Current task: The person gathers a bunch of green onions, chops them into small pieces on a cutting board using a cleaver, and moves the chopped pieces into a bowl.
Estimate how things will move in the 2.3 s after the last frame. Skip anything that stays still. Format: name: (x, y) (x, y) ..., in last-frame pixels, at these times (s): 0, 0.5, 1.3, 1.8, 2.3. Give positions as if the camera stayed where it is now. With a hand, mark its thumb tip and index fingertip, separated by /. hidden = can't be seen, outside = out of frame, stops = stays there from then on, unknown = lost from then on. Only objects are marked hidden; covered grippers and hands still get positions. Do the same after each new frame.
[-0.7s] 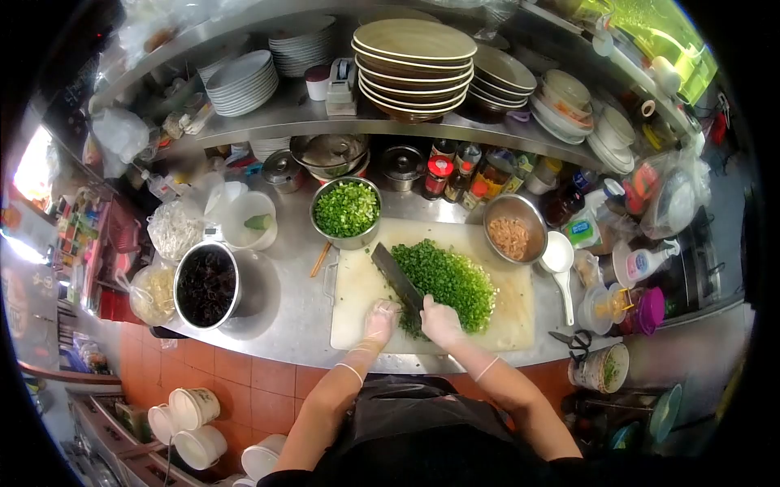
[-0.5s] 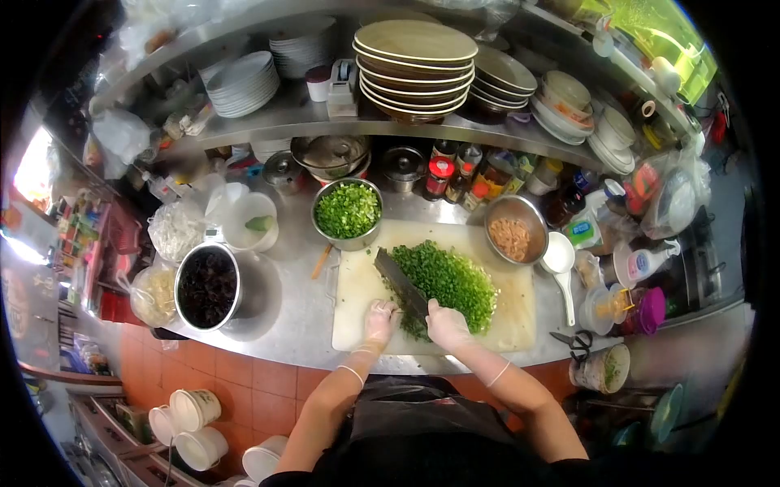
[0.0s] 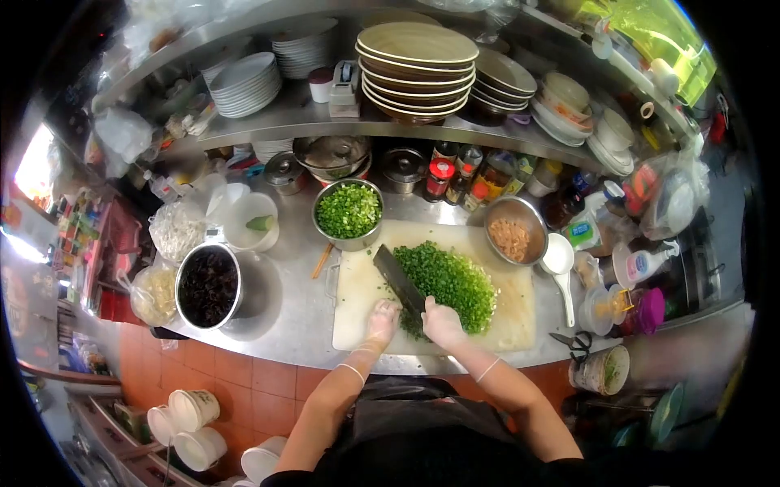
dark steel cleaver: (399, 279) (401, 281) (427, 285) (399, 279) (437, 286)
left hand: (396, 312)/(398, 308) (392, 316)/(391, 309) (382, 290)/(387, 278) (400, 317)/(401, 306) (267, 239)/(256, 233)
right hand: (424, 316)/(432, 309) (426, 317)/(433, 308) (446, 323)/(454, 314) (425, 317)/(432, 310) (460, 323)/(464, 314)

